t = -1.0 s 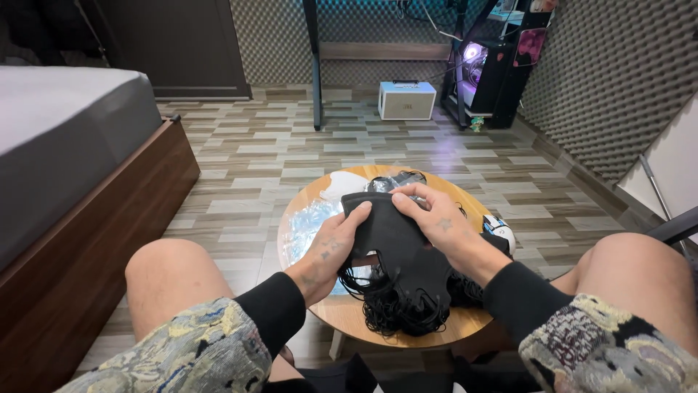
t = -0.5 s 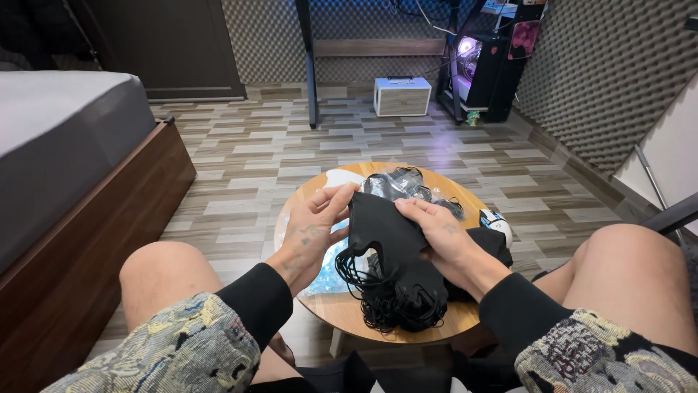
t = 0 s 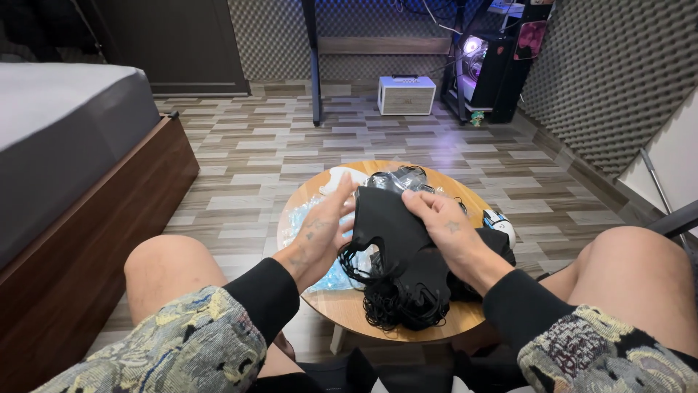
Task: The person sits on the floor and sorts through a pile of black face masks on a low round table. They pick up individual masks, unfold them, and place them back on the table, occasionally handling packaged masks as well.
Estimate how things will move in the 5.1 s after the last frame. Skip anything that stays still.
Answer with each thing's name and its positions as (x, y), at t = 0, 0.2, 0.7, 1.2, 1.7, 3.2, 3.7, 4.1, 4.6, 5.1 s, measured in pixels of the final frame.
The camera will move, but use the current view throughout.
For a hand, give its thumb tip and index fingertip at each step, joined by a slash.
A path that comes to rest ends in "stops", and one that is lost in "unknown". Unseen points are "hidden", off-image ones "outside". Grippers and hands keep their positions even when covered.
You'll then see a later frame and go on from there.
stack of black face masks: (386, 223) (382, 227) (357, 216) (357, 220) (357, 219) (377, 224) (379, 224) (380, 228) stops
single black face mask: hidden hidden (409, 268) (408, 266) (418, 264) (381, 218) (383, 221) hidden hidden hidden
left hand: (358, 174)/(365, 182) (385, 199)/(390, 216) (354, 203)/(353, 214) (353, 207)/(351, 218) (355, 205)/(353, 217) (377, 204)/(377, 226) (376, 201)/(387, 221) (375, 200)/(384, 220) (353, 183)/(360, 183) (367, 187)/(377, 203)
right hand: (404, 196)/(397, 209) (394, 189)/(391, 201) (419, 249)/(423, 240) (417, 271)/(426, 243) (431, 243)/(434, 239) (396, 201)/(402, 197) (394, 204)/(399, 201) (394, 200)/(392, 201) (402, 203)/(390, 204) (398, 198)/(390, 198)

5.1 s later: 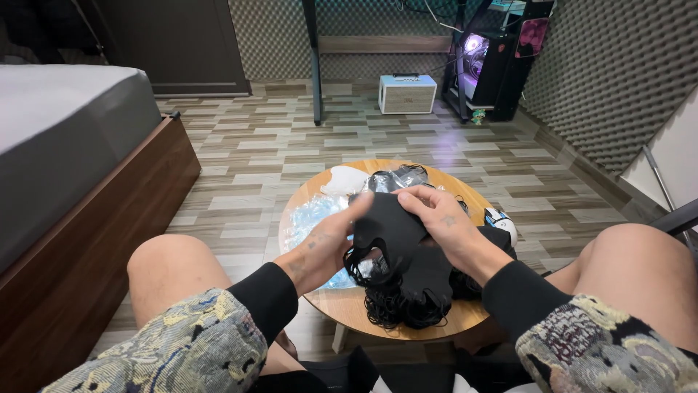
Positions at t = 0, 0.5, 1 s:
stack of black face masks: (386, 225) (373, 218) (373, 215)
left hand: (368, 185)/(378, 202) (368, 208)/(371, 223) (363, 210)/(370, 218)
right hand: (399, 196)/(391, 197) (420, 226)/(423, 229) (429, 256)/(438, 245)

